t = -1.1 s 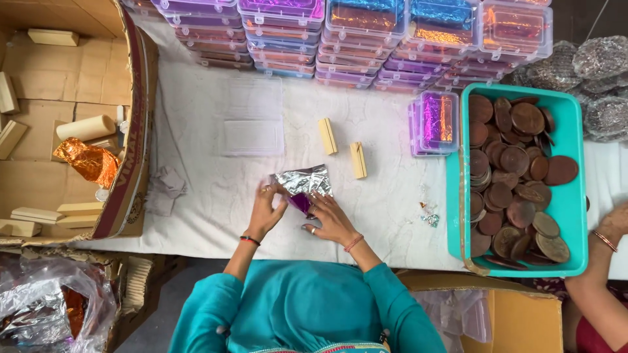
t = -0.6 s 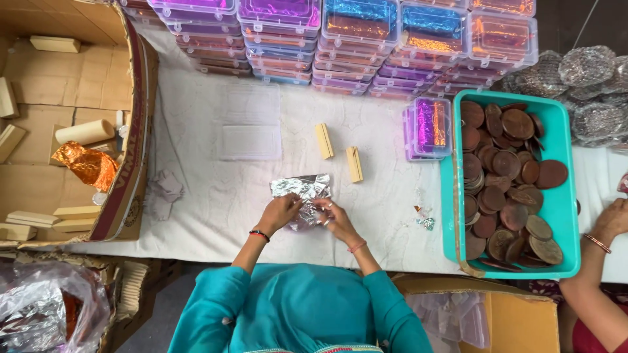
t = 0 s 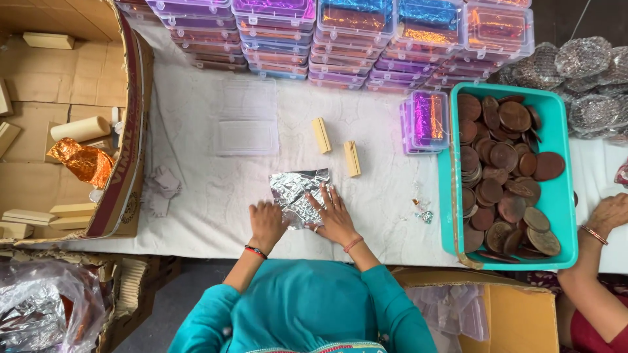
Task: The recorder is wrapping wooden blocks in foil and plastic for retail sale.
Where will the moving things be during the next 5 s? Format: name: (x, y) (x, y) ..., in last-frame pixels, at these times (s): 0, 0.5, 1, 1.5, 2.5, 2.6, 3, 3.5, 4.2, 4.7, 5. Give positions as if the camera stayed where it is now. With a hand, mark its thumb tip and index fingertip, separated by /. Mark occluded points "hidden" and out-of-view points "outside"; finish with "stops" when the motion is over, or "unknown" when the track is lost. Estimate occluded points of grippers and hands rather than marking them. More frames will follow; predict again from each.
pale wooden block: (351, 159) (351, 159) (342, 162) (301, 180) (302, 188) (303, 189) (303, 188) (298, 188) (300, 193) (293, 190) (295, 189)
left hand: (290, 222)/(278, 204) (315, 208)/(304, 182) (319, 218)/(308, 185) (318, 217)/(298, 192) (287, 186)/(286, 174) (294, 178)/(293, 164) (295, 185)/(293, 174) (297, 193)/(296, 180) (295, 196)/(297, 186) (272, 226)/(276, 199) (280, 216)/(283, 209)
right hand: (307, 227)/(307, 194) (326, 215)/(324, 198) (342, 172)/(351, 162) (309, 189)/(307, 174) (308, 193)/(301, 180) (310, 193)/(302, 180) (308, 194)/(303, 183) (308, 195)/(301, 184) (306, 196)/(305, 184) stops

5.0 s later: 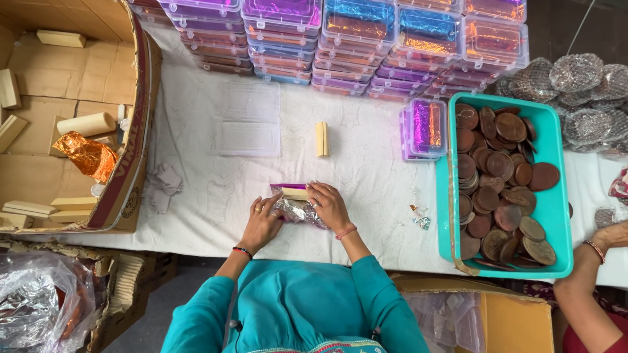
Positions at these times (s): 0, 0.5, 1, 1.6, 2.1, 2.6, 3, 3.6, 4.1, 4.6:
purple and silver foil sheet: (298, 206) (299, 203) (297, 193) (304, 191) (306, 194) (306, 199) (303, 197) (291, 193) (284, 196) (276, 195)
left hand: (280, 222)/(283, 215) (283, 214)/(294, 199) (292, 192)/(293, 184) (292, 188)/(291, 182) (288, 188)/(285, 171) (287, 192)/(266, 166) (281, 185)/(265, 167) (289, 190)/(292, 189) (281, 188)/(280, 182) (271, 188)/(271, 183)
right hand: (309, 199)/(306, 186) (311, 199)/(308, 185) (313, 200)/(307, 187) (311, 189)/(313, 185) (308, 192)/(310, 189) (310, 197)/(310, 198) (313, 195)/(315, 189) (306, 194)/(310, 190) (310, 195)/(307, 192) (323, 197)/(322, 190)

